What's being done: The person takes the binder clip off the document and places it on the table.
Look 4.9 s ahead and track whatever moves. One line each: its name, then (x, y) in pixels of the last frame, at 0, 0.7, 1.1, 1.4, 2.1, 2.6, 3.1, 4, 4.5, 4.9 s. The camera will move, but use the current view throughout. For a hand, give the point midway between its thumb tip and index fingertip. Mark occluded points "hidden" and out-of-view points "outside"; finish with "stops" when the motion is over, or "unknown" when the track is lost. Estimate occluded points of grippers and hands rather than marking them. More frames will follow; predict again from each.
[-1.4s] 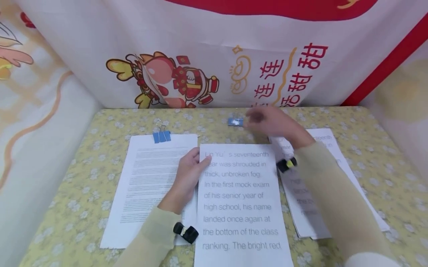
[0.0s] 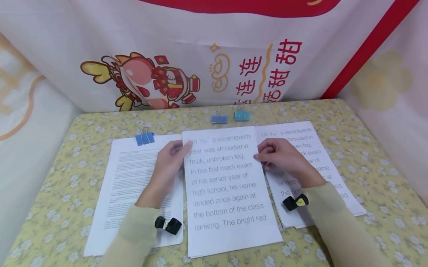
left hand: (185, 140) (183, 143) (162, 144) (126, 146) (111, 151) (118, 155) (117, 144) (111, 140) stops
right hand: (252, 155) (250, 151) (248, 148) (222, 147) (165, 148) (172, 143) (174, 140) (172, 146) (173, 149) (161, 126)

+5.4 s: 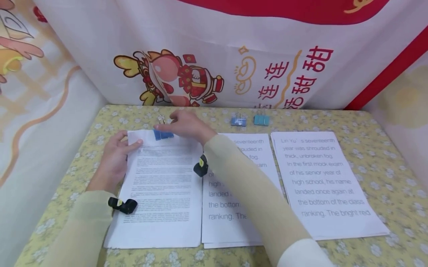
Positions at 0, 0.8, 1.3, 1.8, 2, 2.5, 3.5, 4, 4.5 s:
blue binder clip: (163, 133) (165, 134) (163, 135) (164, 132) (164, 133) (166, 133) (167, 132) (168, 134) (178, 118)
right hand: (160, 122) (158, 123) (154, 124) (157, 123) (158, 125) (159, 122) (159, 120) (159, 121) (172, 108)

